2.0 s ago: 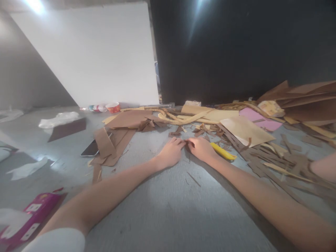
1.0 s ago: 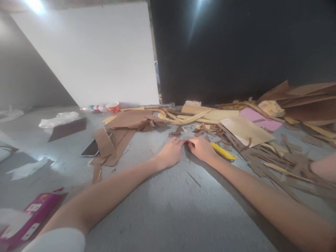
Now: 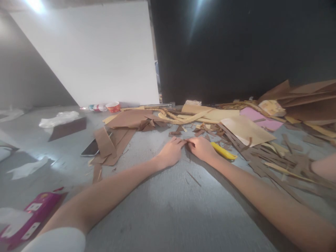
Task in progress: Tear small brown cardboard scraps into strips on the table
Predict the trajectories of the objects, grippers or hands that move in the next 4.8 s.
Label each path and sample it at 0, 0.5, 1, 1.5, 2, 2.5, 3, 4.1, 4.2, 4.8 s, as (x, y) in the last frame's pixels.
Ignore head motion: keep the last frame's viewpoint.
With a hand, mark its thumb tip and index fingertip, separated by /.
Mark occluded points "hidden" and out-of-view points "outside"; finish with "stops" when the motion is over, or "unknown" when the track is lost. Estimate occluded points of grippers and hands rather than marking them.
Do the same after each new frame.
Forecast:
right hand: (190, 143)/(185, 143) (190, 143)/(185, 142) (189, 143)/(185, 143) (189, 143)/(184, 142) (190, 143)/(187, 146) (191, 143)/(191, 147) stops

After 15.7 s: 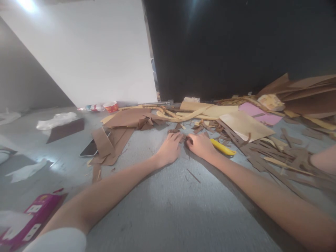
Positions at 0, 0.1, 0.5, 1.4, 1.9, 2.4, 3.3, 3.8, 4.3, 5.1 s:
right hand: (189, 140)/(188, 141) (187, 140)/(188, 141) (181, 144)/(187, 138) (184, 141)/(186, 143) stops

